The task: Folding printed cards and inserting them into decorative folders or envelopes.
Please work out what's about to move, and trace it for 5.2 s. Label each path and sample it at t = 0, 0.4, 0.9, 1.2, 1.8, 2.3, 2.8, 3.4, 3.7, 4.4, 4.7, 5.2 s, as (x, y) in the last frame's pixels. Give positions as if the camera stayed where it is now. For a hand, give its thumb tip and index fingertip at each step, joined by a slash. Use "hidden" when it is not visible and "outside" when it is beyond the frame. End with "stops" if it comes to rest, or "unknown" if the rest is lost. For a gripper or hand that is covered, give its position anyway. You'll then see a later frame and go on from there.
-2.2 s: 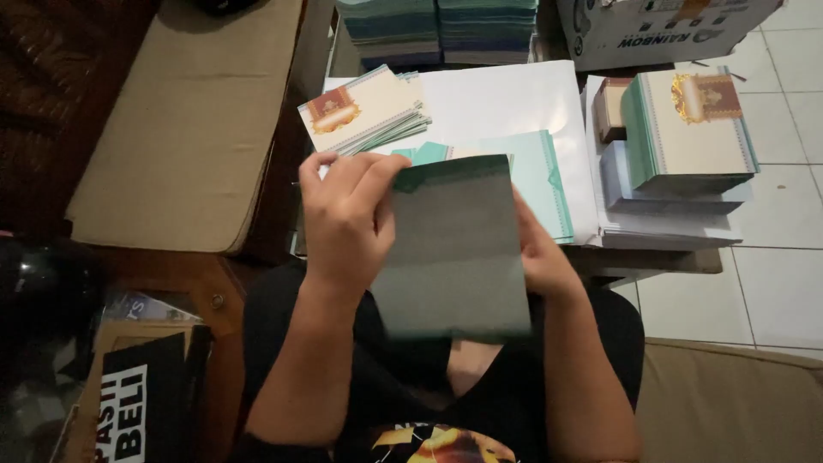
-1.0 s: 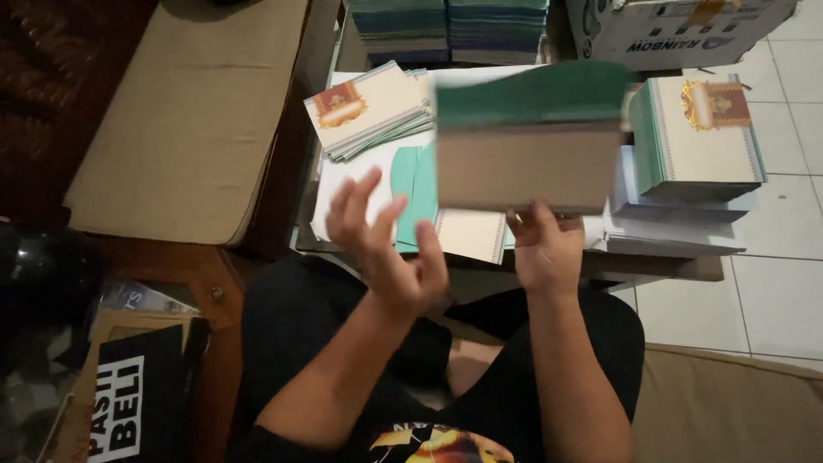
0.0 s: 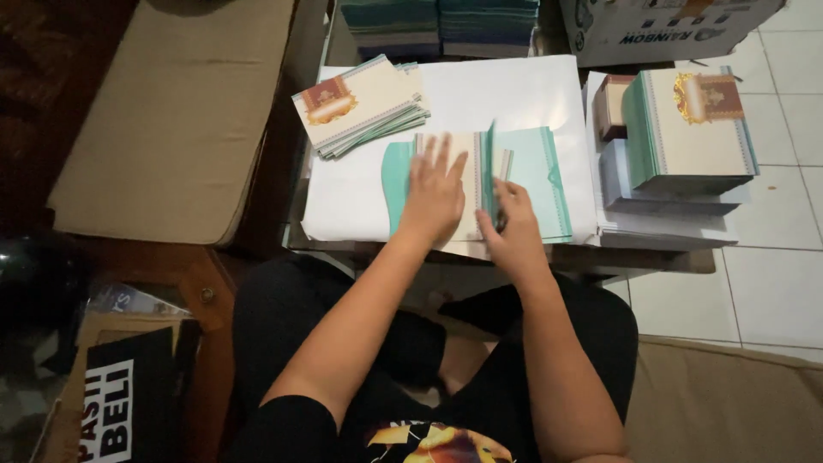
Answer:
cream and teal folding card: (457, 184) (453, 186) (453, 186) (453, 191) (447, 187) (458, 191) (459, 192) (457, 193) (445, 206) (344, 95) (346, 107) (346, 107)
cream and teal folding card: (502, 167) (502, 167) (502, 167) (502, 167) (502, 167) (502, 167) (502, 167) (502, 167) (502, 167) (502, 167) (502, 167) (465, 185)
left hand: (458, 185)/(465, 154) (469, 186)/(470, 158) (476, 180)/(462, 156) (453, 171)/(464, 164) (456, 170)/(464, 170) (464, 181)/(475, 156) (464, 180)/(468, 150) (482, 196)/(493, 168) (454, 279)/(478, 223) (302, 117)/(283, 105) (412, 175)/(400, 144) (455, 226)/(472, 213)
right hand: (475, 214)/(491, 180) (490, 199)/(472, 158) (499, 243)/(487, 204) (474, 226)/(490, 172) (467, 198)/(467, 201) (479, 208)/(478, 177) (488, 176)/(479, 147) (502, 218)/(495, 183) (506, 221)/(510, 169) (498, 218)/(490, 188) (496, 217)/(489, 188) (557, 201)/(550, 179)

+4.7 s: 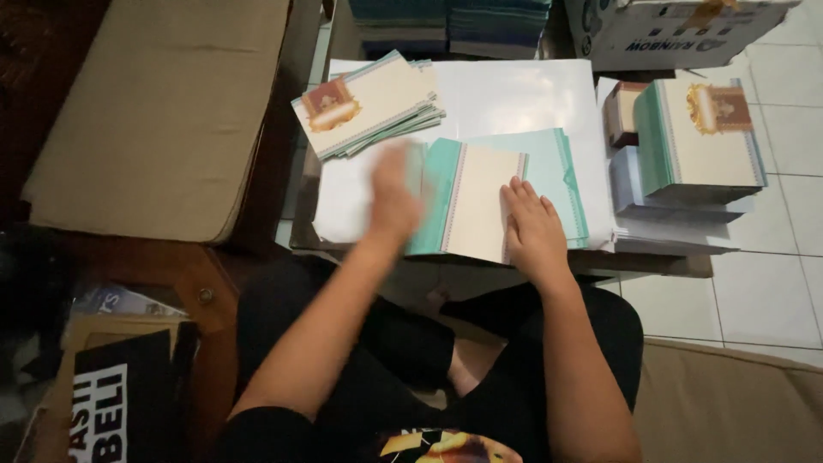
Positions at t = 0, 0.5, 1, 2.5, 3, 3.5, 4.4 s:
cream and teal folding card: (473, 202) (495, 194) (499, 231) (457, 199) (456, 198) (462, 195) (356, 96)
left hand: (428, 175)/(417, 142) (475, 228)/(495, 215) (422, 211)/(418, 205) (490, 190)/(492, 169) (475, 184)/(485, 170) (475, 261)/(494, 212) (400, 158)/(369, 137)
right hand: (511, 219)/(503, 189) (573, 205)/(568, 183) (525, 251)/(510, 213) (499, 232)/(495, 198) (501, 207)/(494, 176) (523, 193)/(499, 179) (512, 193)/(509, 165)

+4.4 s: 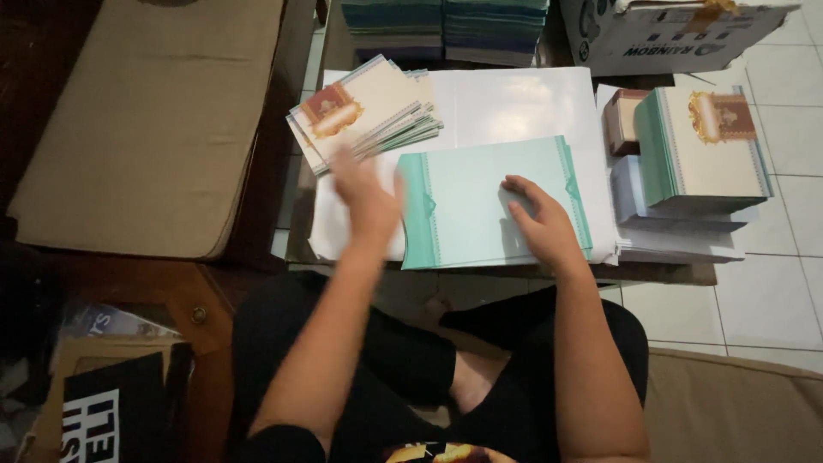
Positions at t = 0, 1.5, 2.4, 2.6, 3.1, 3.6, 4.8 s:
left hand: (395, 171)/(362, 150) (471, 267)/(490, 208) (472, 222)/(486, 199) (465, 233)/(486, 202) (450, 257)/(480, 203) (453, 254)/(466, 220) (385, 210)/(381, 196)
right hand: (511, 207)/(507, 177) (540, 269)/(537, 228) (503, 244)/(509, 222) (508, 254)/(517, 226) (481, 263)/(509, 218) (506, 265)/(522, 210) (584, 202)/(593, 192)

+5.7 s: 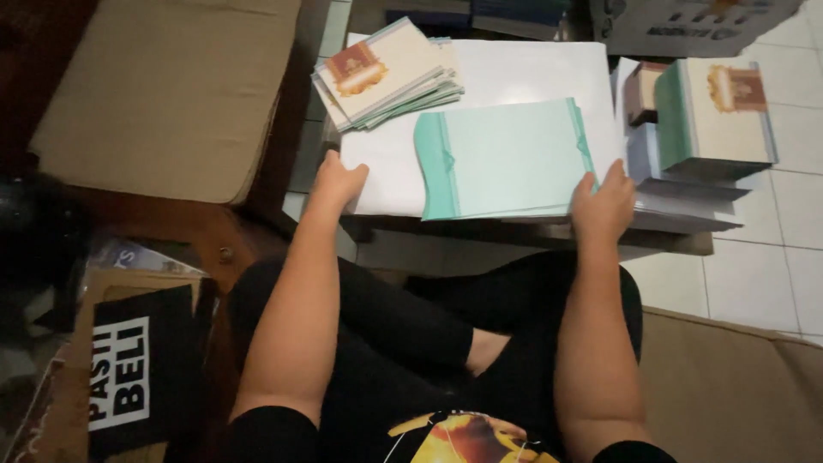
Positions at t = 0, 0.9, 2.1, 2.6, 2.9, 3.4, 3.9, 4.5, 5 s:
stack of unfolded teal sheets: (504, 161) (504, 174) (531, 143) (525, 146) (527, 161) (545, 163) (594, 164) stops
cream and teal folding card: hidden hidden hidden hidden hidden (516, 163) (520, 160) (486, 157) (492, 158)
large white paper pad: (476, 103) (516, 89) stops
left hand: (362, 171)/(340, 162) (433, 175)/(422, 145) (439, 153)/(434, 140) (438, 149)/(428, 133) (476, 165)/(473, 133) (521, 184)/(520, 153) (515, 186)/(518, 160) (468, 127)/(479, 132) (483, 128)/(486, 138)
right hand: (590, 177)/(618, 164) (558, 188)/(582, 187) (578, 189)/(580, 158) (571, 172)/(581, 155) (569, 177)/(578, 161) (573, 179)/(601, 152) (581, 174)/(559, 152) (519, 196)/(518, 166) (532, 182)/(534, 157)

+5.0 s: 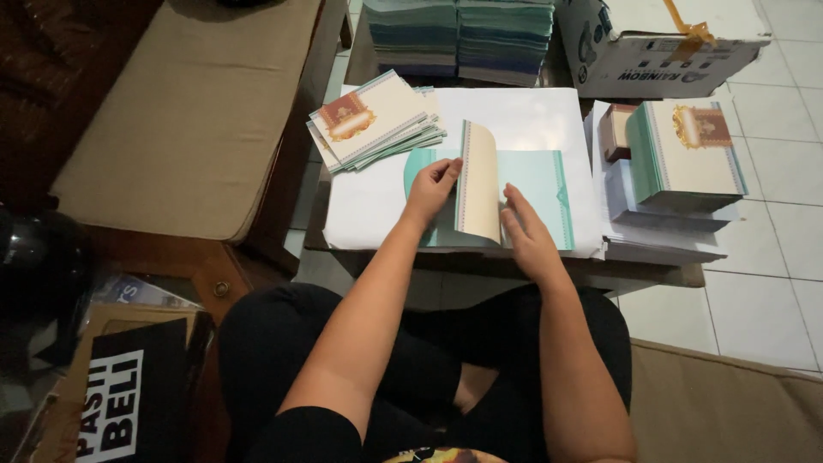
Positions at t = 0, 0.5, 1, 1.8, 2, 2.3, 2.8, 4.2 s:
left hand: (462, 163)/(466, 173) (466, 156)/(470, 170) (456, 159)/(460, 173) (450, 175)/(433, 138) (462, 183)/(463, 147) (480, 179)/(494, 154) (484, 174)/(495, 151) (456, 277)/(461, 285)
right hand: (505, 212)/(508, 189) (470, 234)/(486, 195) (473, 232)/(477, 207) (482, 226)/(483, 200) (474, 226)/(485, 197) (478, 229)/(486, 202) (501, 227)/(491, 197) (602, 248)/(596, 265)

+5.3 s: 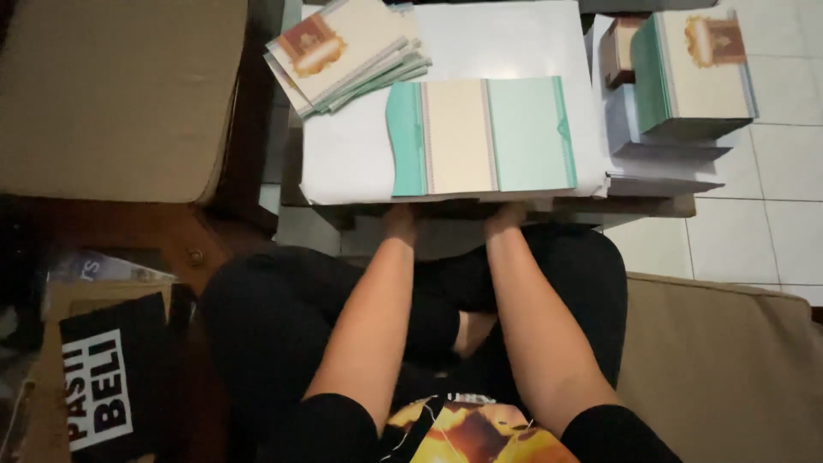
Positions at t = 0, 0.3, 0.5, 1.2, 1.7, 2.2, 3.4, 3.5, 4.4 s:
cream and teal folding card: (445, 138) (445, 138) (445, 138) (445, 138) (437, 137) (428, 159) (444, 150) (447, 150) (454, 140)
left hand: (411, 217)/(411, 209) (420, 219)/(414, 203) (418, 223)/(413, 214) (465, 234)/(449, 246) (482, 158)/(492, 131) (474, 185)/(482, 129) (468, 154)/(454, 114) (463, 148)/(452, 111) (442, 140)/(468, 109)
right hand: (481, 217)/(477, 204) (472, 215)/(467, 203) (466, 208)/(462, 197) (451, 243)/(447, 241) (532, 113)/(522, 120) (531, 118)/(521, 123) (482, 130)/(452, 97) (481, 124)/(449, 88) (502, 163)/(513, 108)

